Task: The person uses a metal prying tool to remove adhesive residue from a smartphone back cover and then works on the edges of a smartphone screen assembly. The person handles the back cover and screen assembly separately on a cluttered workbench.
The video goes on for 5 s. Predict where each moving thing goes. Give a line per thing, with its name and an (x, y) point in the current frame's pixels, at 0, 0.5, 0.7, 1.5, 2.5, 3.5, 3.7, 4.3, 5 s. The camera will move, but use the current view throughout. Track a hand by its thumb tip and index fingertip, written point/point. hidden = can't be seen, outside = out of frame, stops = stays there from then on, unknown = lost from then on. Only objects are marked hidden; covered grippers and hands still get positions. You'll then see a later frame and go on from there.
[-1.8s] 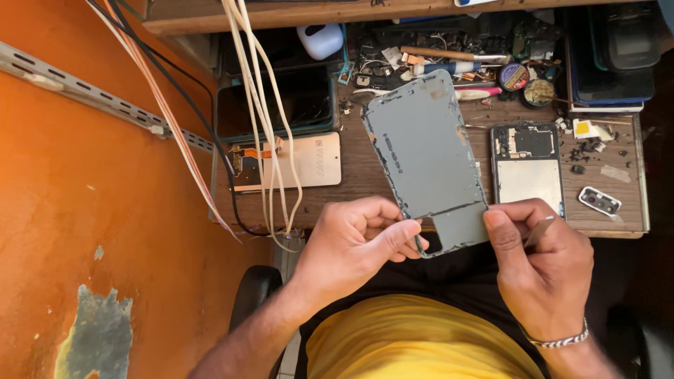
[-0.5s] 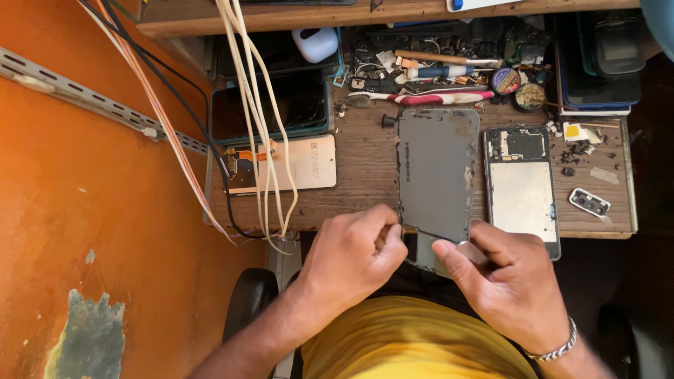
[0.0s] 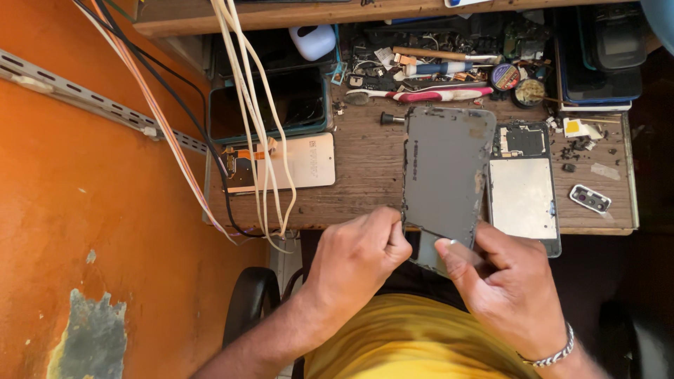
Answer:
gray-blue phone back cover: (445, 187) (448, 194) (445, 198) (444, 202) (445, 202) (456, 202) (449, 214) (450, 225) (458, 219)
metal tweezers prying tool: (465, 253) (474, 249) (479, 243) (486, 243) (475, 248) (502, 237) (506, 232) (497, 235) (528, 226)
left hand: (399, 228)/(390, 227) (394, 239)/(390, 234) (387, 234)/(392, 233) (408, 225)/(410, 239) (393, 221)/(388, 218) (382, 213)/(392, 207) (409, 247)/(434, 228) (432, 282)/(497, 271) (444, 273)/(469, 256)
right hand: (443, 249)/(461, 254) (453, 248)/(467, 252) (450, 251)/(470, 262) (453, 260)/(452, 257) (446, 257)/(453, 261) (462, 253)/(453, 242) (471, 257)/(450, 240) (473, 269)/(451, 262) (497, 265)/(465, 244)

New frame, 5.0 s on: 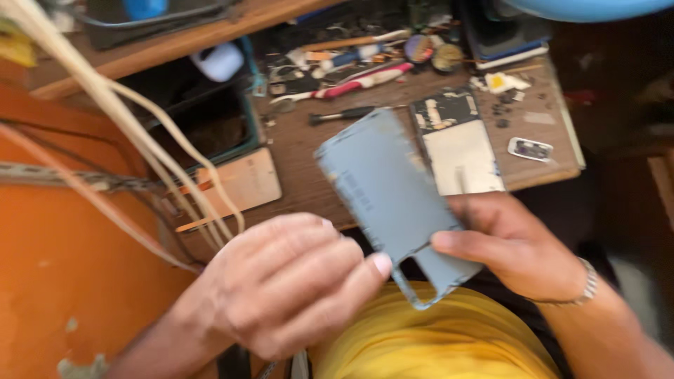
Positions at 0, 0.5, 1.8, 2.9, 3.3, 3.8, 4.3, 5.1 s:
gray-blue phone back cover: (398, 205) (394, 191) (383, 197) (379, 213) (380, 204) (379, 202) (380, 204) (396, 175)
metal tweezers prying tool: (463, 195) (459, 209) (446, 224) (448, 198) (452, 198) (444, 200) (449, 198) (473, 194)
left hand: (360, 277)/(372, 255) (370, 236)/(368, 251) (349, 245)/(339, 245) (382, 285)/(394, 266) (380, 284)/(395, 270) (376, 273)/(384, 256) (371, 278)/(379, 264) (375, 242)/(369, 238)
right hand: (441, 242)/(413, 227) (430, 237)/(420, 230) (417, 242)/(420, 241) (422, 238)/(408, 234) (423, 237)/(405, 228) (417, 234)/(417, 237) (420, 234)/(412, 229) (433, 223)/(422, 207)

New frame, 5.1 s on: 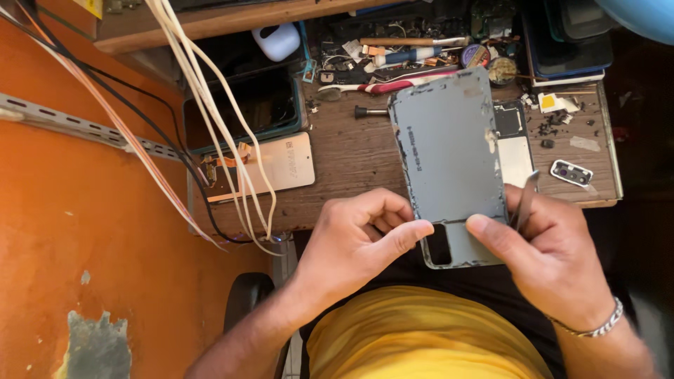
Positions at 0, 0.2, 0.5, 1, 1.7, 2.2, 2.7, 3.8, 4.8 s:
gray-blue phone back cover: (450, 171) (440, 174) (434, 180) (441, 174) (464, 159) (464, 218) hidden (473, 187) (473, 195)
metal tweezers prying tool: (524, 202) (499, 222) (465, 244) hidden hidden hidden hidden (521, 233) (498, 259)
left hand: (421, 232)/(412, 228) (410, 219)/(412, 228) (398, 215)/(389, 210) (389, 235)/(381, 238) (413, 229)/(405, 235) (428, 197)/(415, 199) (421, 188)/(408, 181) (408, 245)/(407, 240) (402, 265)/(391, 254)
right hand: (477, 224)/(467, 208) (464, 230)/(471, 231) (440, 236)/(460, 244) (453, 220)/(470, 230) (461, 221)/(464, 220) (445, 201)/(450, 203) unknown

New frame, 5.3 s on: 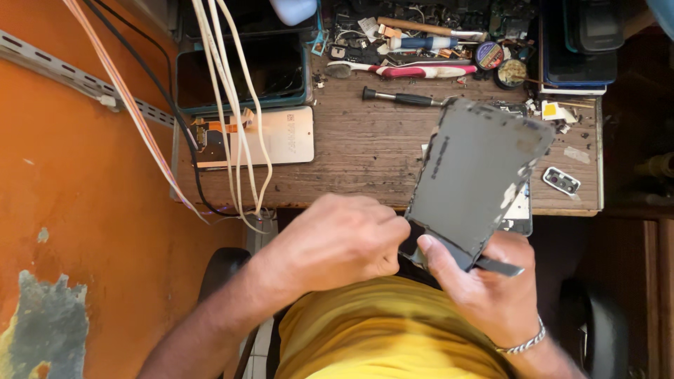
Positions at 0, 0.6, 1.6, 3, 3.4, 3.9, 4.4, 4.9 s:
gray-blue phone back cover: (474, 184) (505, 173) (493, 170) (542, 155) (523, 159) (525, 158) (519, 158) (529, 158)
metal tweezers prying tool: (499, 266) (554, 235) (532, 235) (575, 229) (550, 227) (558, 226) (551, 227) (561, 225)
left hand: (392, 246)/(380, 240) (362, 221)/(362, 218) (412, 225)/(406, 218) (399, 220)/(394, 215) (441, 264)/(468, 247) (439, 259)/(464, 244) (438, 259)/(461, 255) (436, 257)/(460, 247)
right hand: (427, 241)/(436, 244) (456, 230)/(449, 212) (442, 230)/(437, 212) (471, 211)/(467, 194) (462, 211)/(459, 192) (463, 209)/(459, 194) (457, 210)/(454, 194) (463, 206)/(459, 192)

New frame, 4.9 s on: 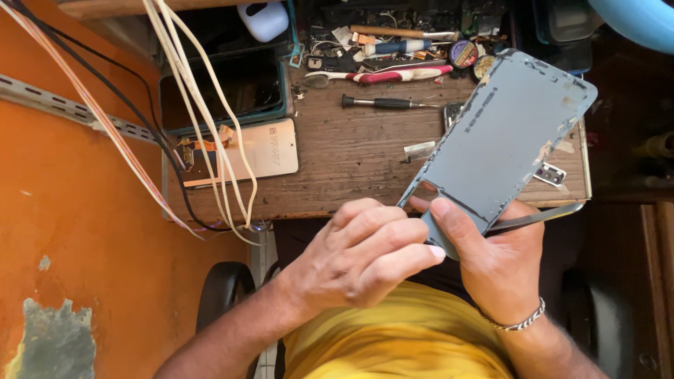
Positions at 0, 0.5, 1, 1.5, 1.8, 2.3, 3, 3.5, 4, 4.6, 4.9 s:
gray-blue phone back cover: (497, 154) (491, 154) (487, 158) (506, 151) (507, 149) (504, 153) (484, 161) (501, 156) (493, 158) (516, 151) (516, 155)
metal tweezers prying tool: (536, 217) (520, 222) (519, 222) (540, 218) (544, 217) (543, 222) (517, 227) (546, 222) (538, 225) (566, 216) (563, 221)
left hand: (417, 257)/(433, 246) (426, 259)/(449, 251) (419, 258)/(436, 249) (400, 256)/(415, 247) (393, 245)/(411, 241) (407, 248)/(427, 238) (421, 259)/(420, 236) (425, 262)/(440, 238) (421, 256)/(417, 242) (361, 254)/(351, 251) (395, 240)/(380, 202)
right hand: (442, 205)/(438, 192) (434, 208)/(431, 193) (433, 211)/(424, 198) (448, 211)/(440, 195) (450, 208)/(443, 191) (450, 212)/(441, 197) (435, 221)/(427, 210) (451, 215)/(442, 201) (445, 221)/(434, 208) (467, 210)/(459, 195) (468, 213)/(461, 196)

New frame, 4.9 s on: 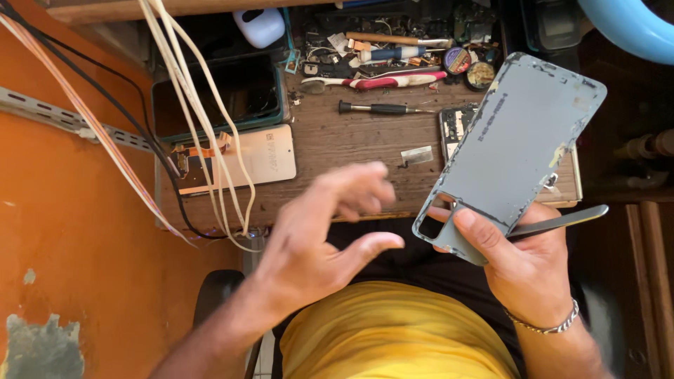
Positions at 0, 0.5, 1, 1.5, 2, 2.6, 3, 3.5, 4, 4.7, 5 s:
gray-blue phone back cover: (511, 158) (502, 167) (506, 172) (496, 185) (516, 165) (521, 189) (512, 212) (490, 186) (437, 195) (546, 160) (547, 170)
metal tweezers prying tool: (558, 222) (530, 242) (527, 254) (487, 279) (552, 234) (502, 288) (491, 310) (476, 264) (396, 267) (548, 245) (563, 235)
left hand: (395, 245)/(379, 208) (411, 237)/(412, 244) (408, 242)/(407, 253) (397, 240)/(395, 239) (386, 237)/(380, 233) (395, 237)/(397, 249) (384, 244)/(389, 253) (370, 222)/(382, 226) (348, 203)/(350, 209) (413, 229)/(414, 229) (385, 212)/(393, 216)
right hand: (466, 216)/(458, 199) (445, 227)/(439, 210) (445, 232)/(447, 230) (429, 230)/(437, 229) (459, 216)/(453, 201) (430, 232)/(440, 231) (416, 246)/(422, 231) (410, 224)/(409, 210) (362, 214)/(368, 202) (462, 216)/(460, 194) (477, 217)/(467, 199)

